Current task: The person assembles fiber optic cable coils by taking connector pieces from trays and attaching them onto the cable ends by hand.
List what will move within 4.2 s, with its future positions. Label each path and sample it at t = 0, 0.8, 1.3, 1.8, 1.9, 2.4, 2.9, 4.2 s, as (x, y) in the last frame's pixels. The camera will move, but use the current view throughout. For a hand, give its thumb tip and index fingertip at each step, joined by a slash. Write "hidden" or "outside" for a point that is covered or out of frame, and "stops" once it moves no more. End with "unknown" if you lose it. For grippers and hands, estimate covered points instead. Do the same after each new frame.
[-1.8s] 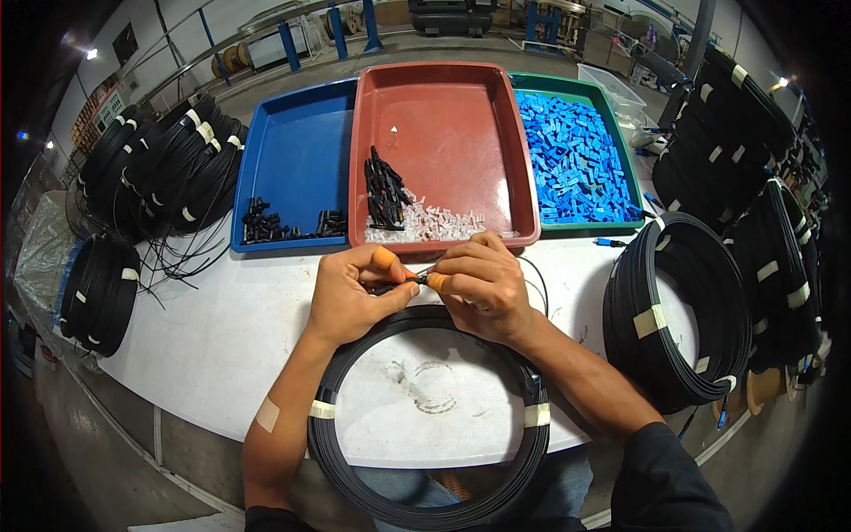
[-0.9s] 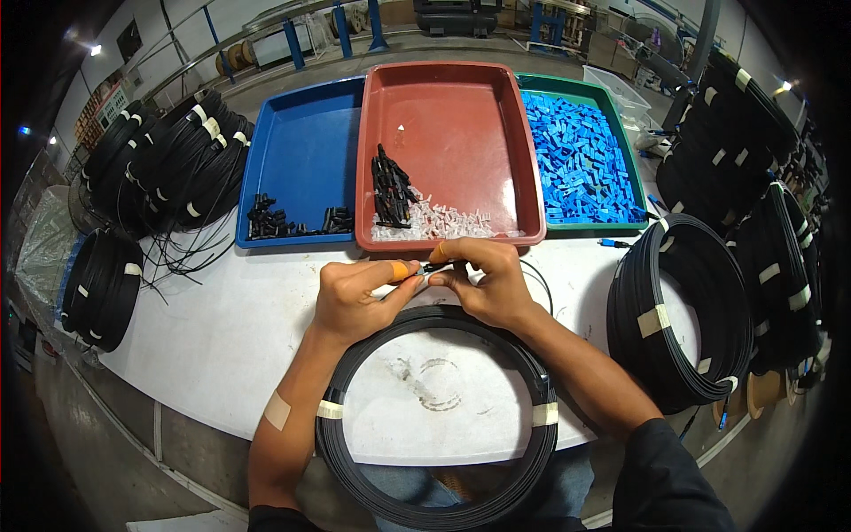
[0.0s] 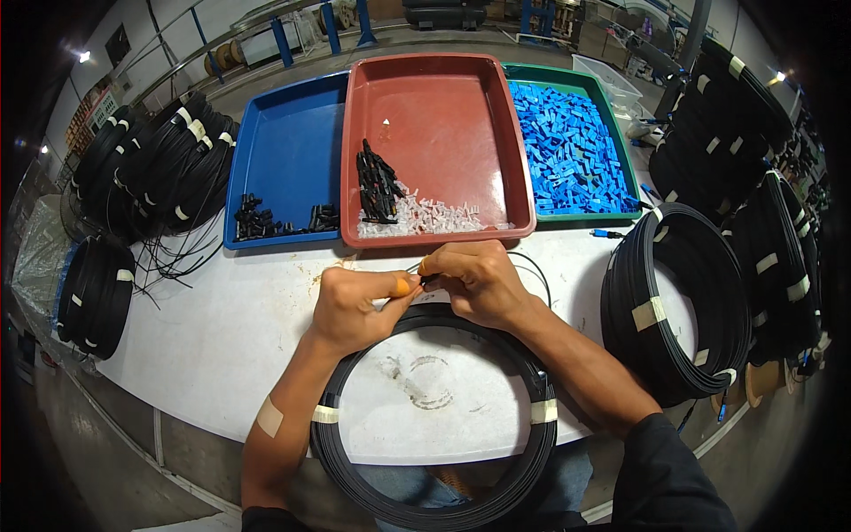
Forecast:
black fiber optic cable coil: (433, 416) (432, 418) (434, 418) (435, 416) (435, 417) (434, 417) (440, 397) (445, 405)
black connector body with boot: (428, 278) (406, 264) (400, 267) (398, 266) (403, 268) (398, 291) (414, 299) (441, 244)
small translucent white connector cap: hidden hidden hidden hidden hidden hidden (456, 215) (412, 241)
left hand: (412, 288)/(413, 280) (395, 274)/(386, 232) (394, 276)/(382, 233) (391, 277)/(378, 230) (380, 272)/(372, 225) (415, 213)/(426, 200) (443, 218)/(448, 211) (411, 252)/(401, 225)
right hand: (436, 278)/(426, 266) (436, 270)/(433, 259) (438, 281)/(408, 261) (433, 279)/(405, 260) (429, 278)/(405, 256) (414, 303)/(410, 285) (428, 307)/(427, 294) (456, 257)/(452, 242)

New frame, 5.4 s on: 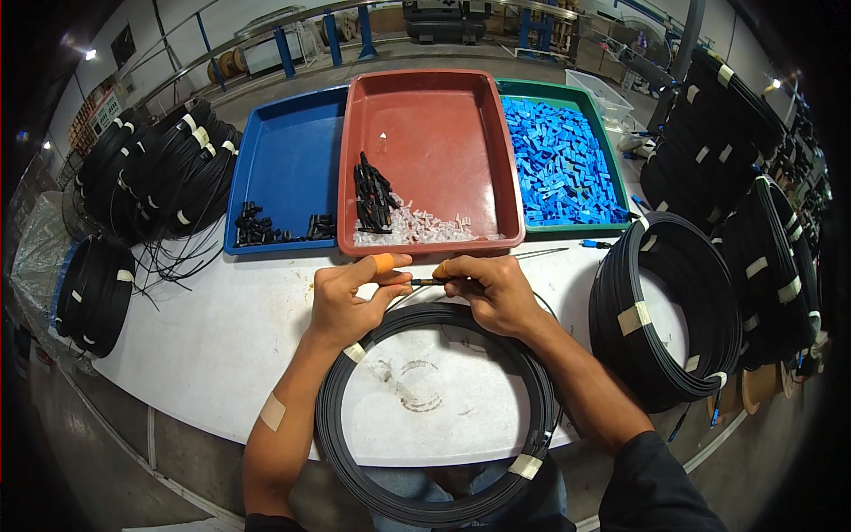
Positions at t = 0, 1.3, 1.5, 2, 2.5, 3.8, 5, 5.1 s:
black connector body with boot: (427, 282) (424, 294) (422, 297) (420, 293) (415, 288) (411, 302) (424, 277) (421, 277)
small translucent white connector cap: (408, 282) (408, 300) (408, 304) (405, 299) (398, 287) hidden hidden hidden
blue connector housing: hidden hidden hidden hidden hidden (559, 148) (406, 270) (405, 272)
left hand: (403, 288)/(404, 260) (416, 317)/(407, 261) (416, 319)/(409, 262) (408, 312)/(405, 260) (383, 277)/(376, 240) (549, 155)/(560, 144) (405, 281)/(405, 256) (405, 281)/(403, 255)
right hand: (448, 287)/(438, 274) (457, 292)/(434, 281) (455, 293)/(431, 282) (455, 292)/(429, 280) (430, 293)/(421, 285) (420, 308)/(416, 295) (466, 289)/(430, 270) (464, 291)/(425, 271)

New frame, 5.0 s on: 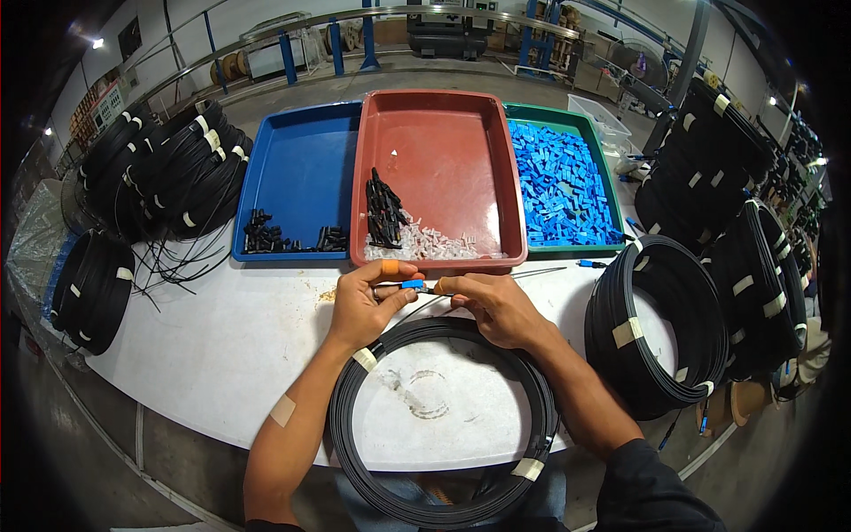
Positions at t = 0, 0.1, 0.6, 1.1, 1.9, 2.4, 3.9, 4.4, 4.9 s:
black connector body with boot: (429, 290) (427, 290) (424, 294) (425, 293) (436, 291) (436, 290) (440, 297) (435, 298) (436, 311)
blue connector housing: (412, 283) (412, 285) (411, 287) (408, 285) (398, 282) (403, 280) (416, 300) (414, 301) (412, 315)
left hand: (412, 293)/(412, 270) (412, 294)/(410, 269) (411, 296)/(409, 272) (409, 297)/(405, 274) (402, 290)/(396, 267) (404, 292)/(404, 275) (419, 311)/(421, 294) (416, 308)/(415, 269) (418, 325)/(417, 279)
right hand: (468, 302)/(436, 284) (466, 304)/(432, 285) (459, 312)/(424, 289) (461, 315)/(427, 290) (462, 305)/(436, 278) (463, 305)/(437, 279) (444, 302)/(449, 288) (445, 305)/(452, 290) (446, 314)/(452, 305)

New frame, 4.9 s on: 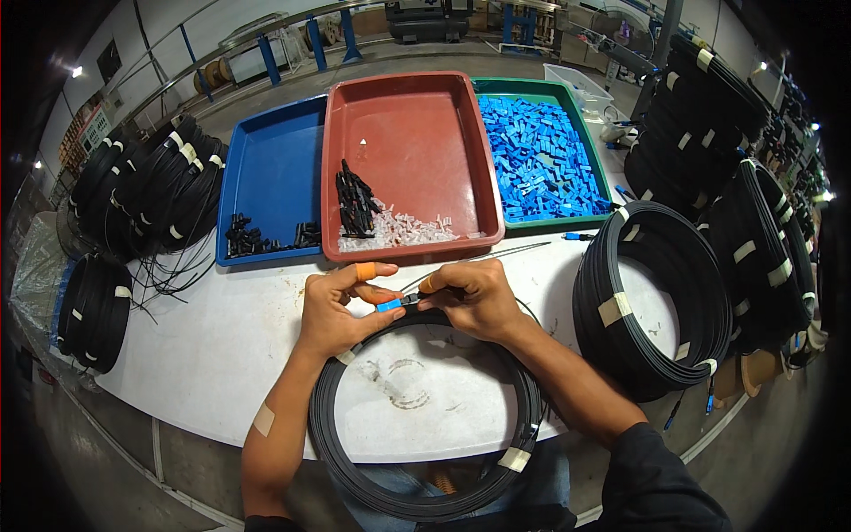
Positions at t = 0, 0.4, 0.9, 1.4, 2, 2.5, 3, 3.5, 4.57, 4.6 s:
left hand: (397, 315)/(391, 268) (396, 310)/(392, 272) (398, 299)/(393, 289) (396, 310)/(397, 303) (391, 313)/(397, 308) (393, 314)/(401, 307) (395, 310)/(397, 302) (407, 313)/(404, 295) (404, 315)/(398, 308) (405, 316)/(399, 309)

